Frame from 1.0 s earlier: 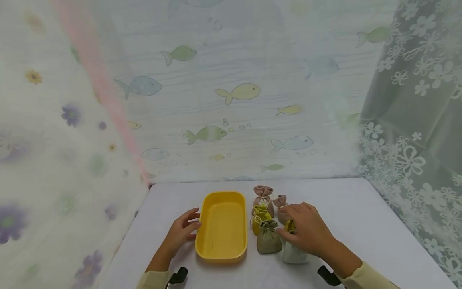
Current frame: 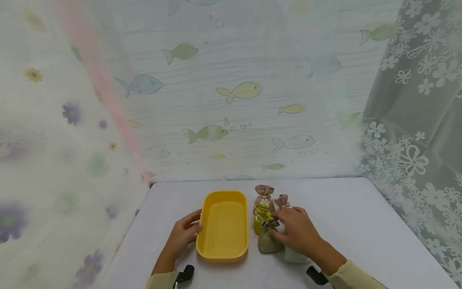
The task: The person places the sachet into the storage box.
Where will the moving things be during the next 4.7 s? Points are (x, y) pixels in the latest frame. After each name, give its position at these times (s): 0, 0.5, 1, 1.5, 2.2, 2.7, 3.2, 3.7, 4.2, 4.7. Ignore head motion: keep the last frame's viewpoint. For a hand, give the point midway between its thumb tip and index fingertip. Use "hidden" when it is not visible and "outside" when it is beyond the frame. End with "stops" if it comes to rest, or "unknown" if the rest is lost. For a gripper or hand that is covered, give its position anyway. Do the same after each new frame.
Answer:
olive green sachet: (269, 239) (269, 240) (268, 239) (263, 230) (259, 219) (250, 210) (239, 206) (232, 204) (227, 204) (221, 205)
right hand: (268, 224) (267, 225) (266, 224) (264, 219) (260, 207) (249, 198) (238, 194) (229, 192) (223, 192) (218, 195)

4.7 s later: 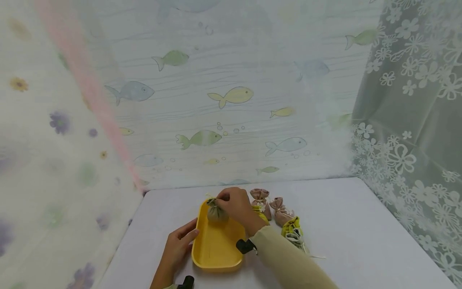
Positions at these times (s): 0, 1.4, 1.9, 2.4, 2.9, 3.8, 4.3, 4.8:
pale mint sachet: (295, 238) (295, 238) (295, 238) (295, 238) (295, 238) (299, 247) stops
right hand: (213, 200) (228, 207) (245, 214) (267, 228) (284, 237) (292, 234) stops

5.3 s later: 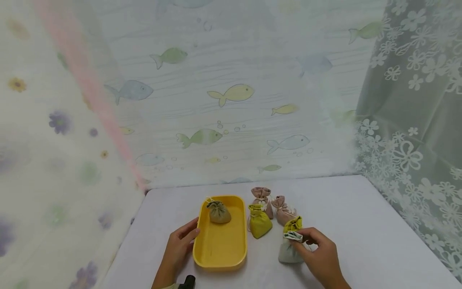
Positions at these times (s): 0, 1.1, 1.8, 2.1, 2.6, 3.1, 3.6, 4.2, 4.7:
pale mint sachet: (290, 249) (279, 243) (267, 234) (260, 231) (254, 228) (247, 224) (243, 220) (236, 217) (232, 215)
right hand: (291, 236) (279, 228) (267, 220) (261, 216) (253, 211) (246, 209) (241, 206) (233, 204) (229, 202)

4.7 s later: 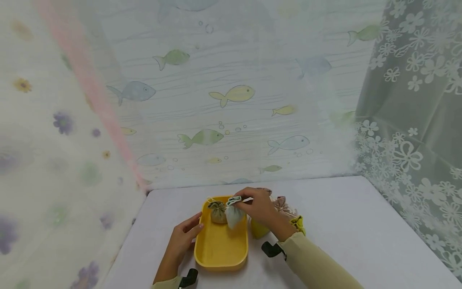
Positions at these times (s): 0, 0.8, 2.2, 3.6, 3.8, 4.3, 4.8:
right hand: (231, 202) (231, 200) (233, 203) (255, 204) (255, 205) (255, 209) (255, 211)

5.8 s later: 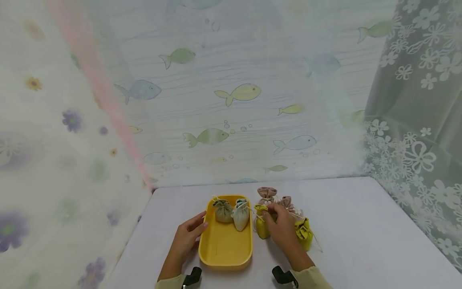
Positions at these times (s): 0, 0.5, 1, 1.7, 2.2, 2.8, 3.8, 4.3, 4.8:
yellow sachet: (262, 222) (261, 220) (261, 220) (259, 217) (258, 214) (248, 214) (231, 221) (223, 224) (221, 224)
right hand: (262, 209) (262, 207) (262, 207) (260, 205) (259, 202) (251, 201) (234, 209) (225, 212) (221, 212)

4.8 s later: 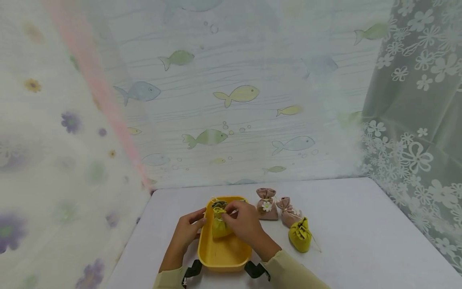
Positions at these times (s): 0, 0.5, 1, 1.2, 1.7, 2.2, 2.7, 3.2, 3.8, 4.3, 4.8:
right hand: (220, 213) (216, 216) (216, 220) (217, 220) (227, 217) (246, 215) (261, 216) (274, 218) (290, 225) (294, 225) (297, 224)

